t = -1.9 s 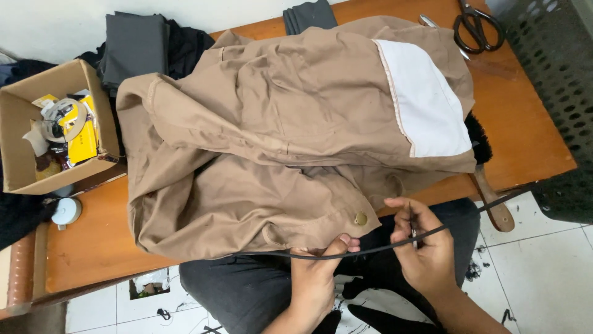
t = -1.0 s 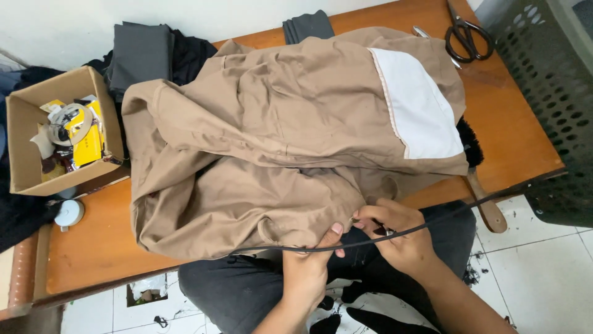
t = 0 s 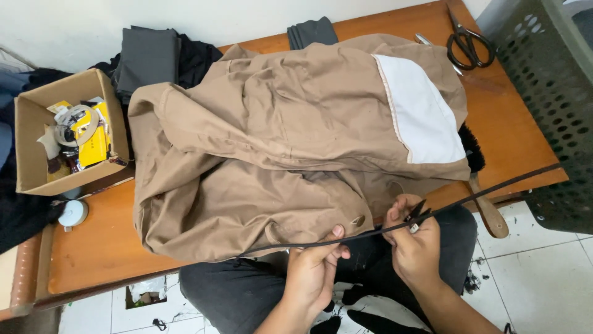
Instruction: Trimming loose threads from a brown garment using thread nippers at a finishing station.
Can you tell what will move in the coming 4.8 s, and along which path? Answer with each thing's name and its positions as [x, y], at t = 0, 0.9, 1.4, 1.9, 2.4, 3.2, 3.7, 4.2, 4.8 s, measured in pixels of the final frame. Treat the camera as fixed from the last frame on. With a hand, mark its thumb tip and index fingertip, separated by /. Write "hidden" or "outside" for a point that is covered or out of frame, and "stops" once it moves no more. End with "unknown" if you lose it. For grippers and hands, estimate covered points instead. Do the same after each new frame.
brown trousers with white pocket lining: [295, 152] [294, 152] [295, 153] [294, 153] [295, 156] [297, 153] [301, 154] [300, 154] [301, 165]
thread nippers: [415, 217] [400, 228] [403, 207] [404, 204] [380, 215] [415, 226] [430, 221] [405, 242] [405, 260]
left hand: [342, 230]/[336, 236] [349, 230]/[338, 240] [337, 237]/[325, 248] [339, 241]/[330, 252] [337, 256]/[322, 255] [303, 241]/[300, 240] [243, 265]/[253, 245] [311, 263]/[276, 216] [324, 269]/[302, 230]
right hand: [392, 210]/[395, 212] [367, 223]/[369, 222] [379, 203]/[379, 203] [386, 200]/[386, 203] [353, 207]/[353, 214] [375, 222]/[406, 232] [399, 210]/[422, 227] [370, 232]/[399, 248] [375, 249]/[403, 268]

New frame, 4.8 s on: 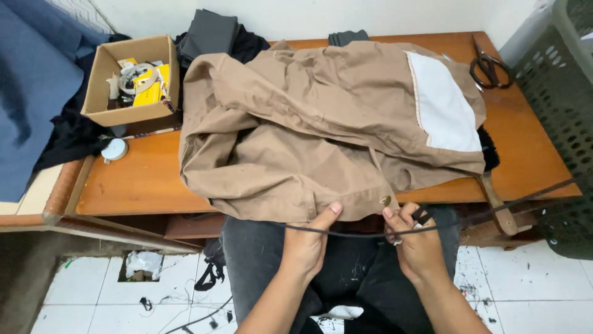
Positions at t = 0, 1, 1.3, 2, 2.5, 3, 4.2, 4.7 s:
thread nippers: [415, 221] [333, 272] hidden hidden hidden hidden [403, 247] [405, 254]
left hand: [340, 205]/[323, 173] [308, 216]/[303, 208] [313, 240]/[310, 239] [280, 228]/[259, 229] [291, 234]/[290, 236] [277, 252]/[273, 259] [356, 265]/[337, 273] [322, 226]/[315, 217]
right hand: [387, 209]/[412, 229] [323, 276]/[337, 281] [340, 287]/[346, 292] [345, 290]/[347, 290] [336, 276]/[352, 286] [341, 268]/[347, 270] [388, 239]/[388, 249] [391, 245]/[397, 263]

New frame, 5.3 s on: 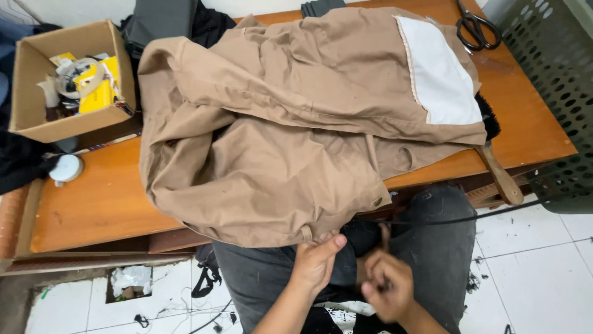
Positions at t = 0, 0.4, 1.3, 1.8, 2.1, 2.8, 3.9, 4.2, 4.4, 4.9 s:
brown trousers with white pocket lining: [306, 121] [307, 117] [314, 113] [323, 113] stops
thread nippers: [384, 287] [443, 286] [405, 201] [408, 210] [409, 213] [409, 214] [402, 217] [403, 211] [403, 219] [402, 218]
left hand: [344, 241]/[329, 225] [326, 191]/[311, 166] [360, 186]/[354, 172] [369, 191]/[365, 187] [373, 195]/[371, 194] [365, 205]/[365, 201] [375, 192]/[377, 200] [368, 196]/[349, 178] [367, 196]/[349, 177] [369, 198]/[363, 193]
right hand: [369, 279]/[383, 284] [421, 268]/[429, 282] [393, 182]/[386, 200] [391, 194]/[382, 200] [393, 197]/[383, 206] [391, 199]/[383, 208] [386, 197]/[381, 208] [394, 190]/[385, 201] [388, 200]/[382, 210] [386, 198]/[380, 210]

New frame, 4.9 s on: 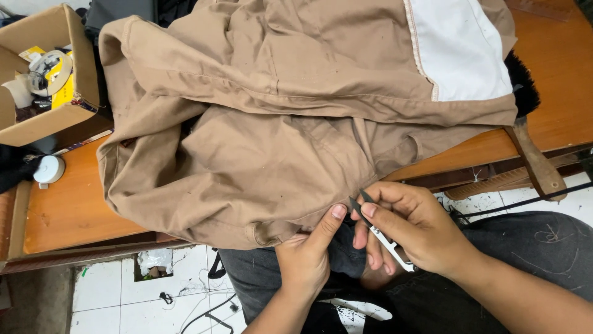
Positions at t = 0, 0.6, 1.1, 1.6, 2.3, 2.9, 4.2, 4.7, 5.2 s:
thread nippers: [381, 234] [369, 224] [371, 231] [371, 224] [370, 223] [412, 204] [364, 201] [399, 195] [398, 201]
left hand: [340, 208]/[334, 201] [338, 206]/[327, 190] [337, 205]/[332, 197] [338, 203]/[324, 180] [342, 206]/[328, 180] [334, 210]/[310, 180] [341, 209]/[318, 180] [324, 203]/[321, 184] [278, 207]/[318, 169]
right hand: [361, 208]/[355, 221] [358, 201]/[352, 212] [364, 216]/[346, 228] [384, 194]/[353, 234] [368, 204]/[373, 236] [402, 214]/[393, 182] [365, 203]/[359, 186] [358, 207]/[359, 182] [411, 171]/[390, 184]

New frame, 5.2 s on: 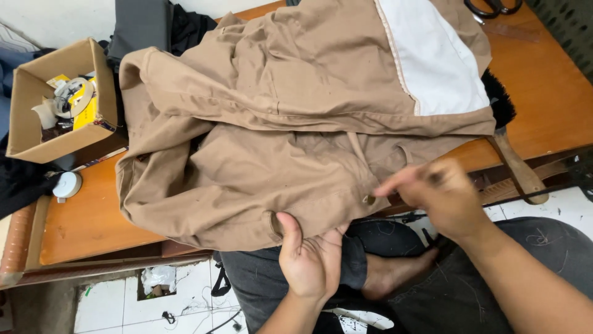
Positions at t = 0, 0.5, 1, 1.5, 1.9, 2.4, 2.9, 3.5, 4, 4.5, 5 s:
thread nippers: [387, 206] [387, 211] [380, 224] [389, 269] [401, 235] [388, 248] [418, 203] [383, 216] [369, 215] [369, 213] [407, 231]
left hand: [279, 215]/[316, 180] [299, 217]/[322, 189] [286, 216]/[339, 198] [281, 212]/[335, 184] [275, 208]/[320, 175] [276, 215]/[330, 184] [348, 220]/[343, 202] [340, 218]/[344, 216] [341, 218]/[347, 212] [342, 218]/[348, 214] [343, 221]/[345, 220]
right hand: [398, 179]/[381, 192] [351, 198]/[349, 195] [345, 218]/[360, 169] [344, 270]/[333, 261] [355, 237]/[387, 249] [357, 213]/[353, 205] [414, 238]/[408, 188] [374, 219]/[362, 202] [370, 219]/[360, 205] [371, 214]/[361, 206] [390, 260]/[371, 181]

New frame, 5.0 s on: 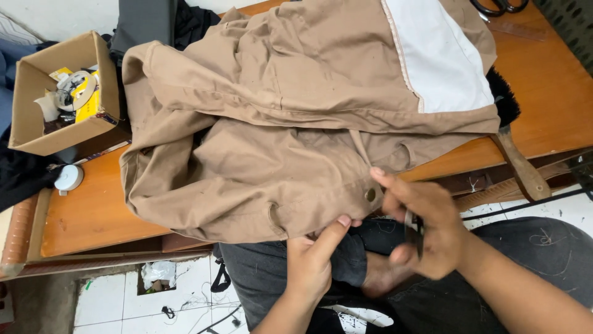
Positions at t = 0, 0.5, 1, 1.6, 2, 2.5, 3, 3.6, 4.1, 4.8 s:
brown trousers with white pocket lining: [296, 118] [298, 118] [296, 120] [294, 119] [295, 119] [296, 118] [299, 116] [298, 114] [303, 124] [305, 101]
thread nippers: [413, 228] [389, 262] [387, 239] [369, 235] [371, 235] [396, 237] [413, 221] [408, 213] [414, 185] [421, 144]
left hand: [347, 218]/[349, 217] [311, 206]/[329, 197] [341, 212]/[326, 192] [335, 216]/[331, 198] [331, 215]/[332, 205] [309, 218]/[325, 214] [347, 232]/[342, 210] [204, 208]/[196, 210] [272, 208]/[248, 181] [320, 154]/[340, 125]
right hand: [395, 257]/[377, 177] [350, 270]/[344, 247] [368, 233]/[350, 248] [357, 216]/[361, 235] [359, 214]/[359, 233] [392, 205]/[384, 220] [367, 198]/[405, 217] [396, 182]/[404, 215] [397, 293]/[402, 281] [370, 148]/[426, 156]

